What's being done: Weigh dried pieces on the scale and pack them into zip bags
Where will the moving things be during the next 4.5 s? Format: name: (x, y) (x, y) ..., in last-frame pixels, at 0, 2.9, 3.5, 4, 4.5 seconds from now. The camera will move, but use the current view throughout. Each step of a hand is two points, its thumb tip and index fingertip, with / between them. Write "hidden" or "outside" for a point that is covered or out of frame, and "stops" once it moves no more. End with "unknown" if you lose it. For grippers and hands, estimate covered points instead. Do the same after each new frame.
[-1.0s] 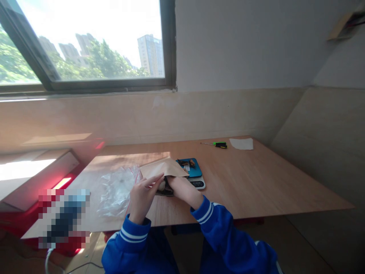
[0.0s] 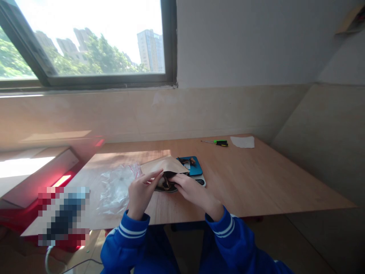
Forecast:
right hand: (176, 184)/(166, 182) (166, 185)/(160, 183) (175, 185)/(164, 183) (178, 185)/(167, 178) (187, 181)/(177, 176)

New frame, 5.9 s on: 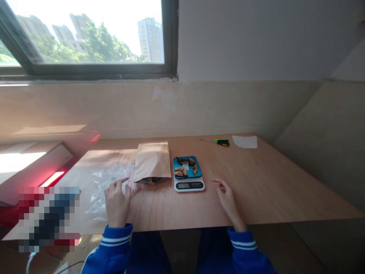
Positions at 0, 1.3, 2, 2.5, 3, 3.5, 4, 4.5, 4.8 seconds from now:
small clear zip bag: hidden (158, 203) (166, 204) (163, 186) (167, 188) (169, 190) (170, 192) (168, 193) (168, 194)
bunch of tan dried pieces: (181, 172) (181, 172) (181, 172) (181, 172) (185, 171) (178, 169) (171, 187) (168, 188) (169, 189)
left hand: (129, 185)/(129, 179) (141, 207)/(136, 205) (175, 226)/(170, 200) (167, 192)/(145, 176) (170, 194)/(154, 180) (173, 194)/(157, 178) (171, 197)/(157, 182) (168, 198)/(155, 182) (168, 198)/(155, 182)
right hand: (216, 182)/(212, 181) (180, 198)/(178, 201) (176, 193)/(174, 198) (182, 177)/(183, 167) (191, 173)/(186, 172) (188, 170)/(184, 168) (179, 170)/(171, 164) (188, 163)/(182, 163) (187, 160)/(183, 160)

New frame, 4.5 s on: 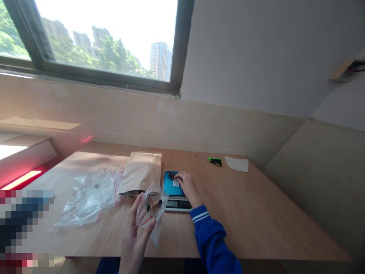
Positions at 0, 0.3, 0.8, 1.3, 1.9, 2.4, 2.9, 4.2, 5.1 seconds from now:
small clear zip bag: (153, 211) (153, 212) (152, 215) (153, 237) (159, 227) (175, 221) (174, 223) (167, 235) (163, 233)
bunch of dark dried pieces: (175, 176) (174, 174) (155, 206) hidden hidden hidden hidden hidden hidden
left hand: (151, 217)/(141, 197) (152, 217)/(141, 196) (151, 220)/(141, 196) (141, 235)/(145, 205) (135, 213)/(149, 190) (156, 215)/(167, 203) (150, 206)/(155, 207) (151, 218)/(156, 217) (129, 213)/(138, 217)
right hand: (179, 178)/(173, 178) (178, 176)/(174, 176) (165, 200)/(154, 208) (159, 223)/(144, 228) (181, 208)/(168, 196) (197, 196)/(194, 206) (199, 204)/(192, 213) (173, 231)/(173, 231) (182, 216)/(179, 222)

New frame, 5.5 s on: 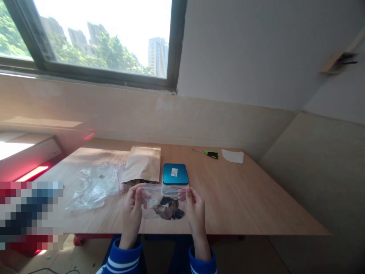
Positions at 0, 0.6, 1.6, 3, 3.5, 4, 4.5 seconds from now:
small clear zip bag: (164, 202) (166, 199) (161, 212) (153, 218) (153, 219) (156, 218) (153, 221)
left hand: (140, 188)/(145, 188) (145, 193)/(146, 195) (154, 196)/(154, 197) (151, 203)/(150, 203) (147, 203)/(147, 199) (146, 201)/(146, 200) (141, 200)/(141, 201)
right hand: (188, 187)/(179, 193) (191, 189)/(184, 191) (163, 200)/(163, 197) (155, 202)/(154, 204) (159, 203)/(153, 209) (168, 202)/(161, 208) (165, 208)/(162, 211)

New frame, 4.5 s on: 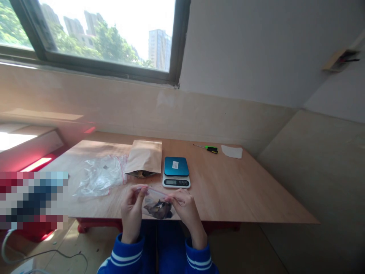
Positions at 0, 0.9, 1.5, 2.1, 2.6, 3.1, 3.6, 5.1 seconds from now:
small clear zip bag: (158, 205) (158, 205) (162, 204) (179, 185) (196, 178) (209, 173) stops
left hand: (146, 188)/(145, 189) (133, 187)/(138, 188) (136, 186)/(137, 185) (142, 185)/(148, 178) (136, 181)/(135, 174) (139, 170)/(142, 166) (141, 166)/(143, 162) (141, 164)/(144, 161)
right hand: (167, 196)/(165, 199) (172, 195)/(167, 198) (178, 193)/(172, 196) (189, 182)/(191, 177) unknown

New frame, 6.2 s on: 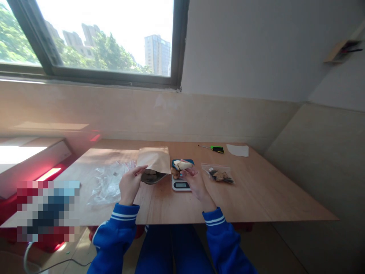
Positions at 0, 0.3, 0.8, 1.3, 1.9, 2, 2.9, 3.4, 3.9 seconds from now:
left hand: (143, 170)/(145, 166) (140, 174)/(144, 171) (141, 179)/(145, 175) (131, 185)/(134, 177) (134, 186)/(133, 177) (142, 182)/(144, 173) (147, 178)/(150, 172) (146, 176)/(149, 171) (146, 173)/(148, 170)
right hand: (179, 171)/(179, 161) (182, 164)/(178, 158) (188, 171)/(177, 167) (202, 177)/(194, 174) (213, 189)/(205, 187) (203, 189)/(196, 188) (150, 181)/(142, 180) (153, 184)/(148, 181) (160, 183)/(156, 181)

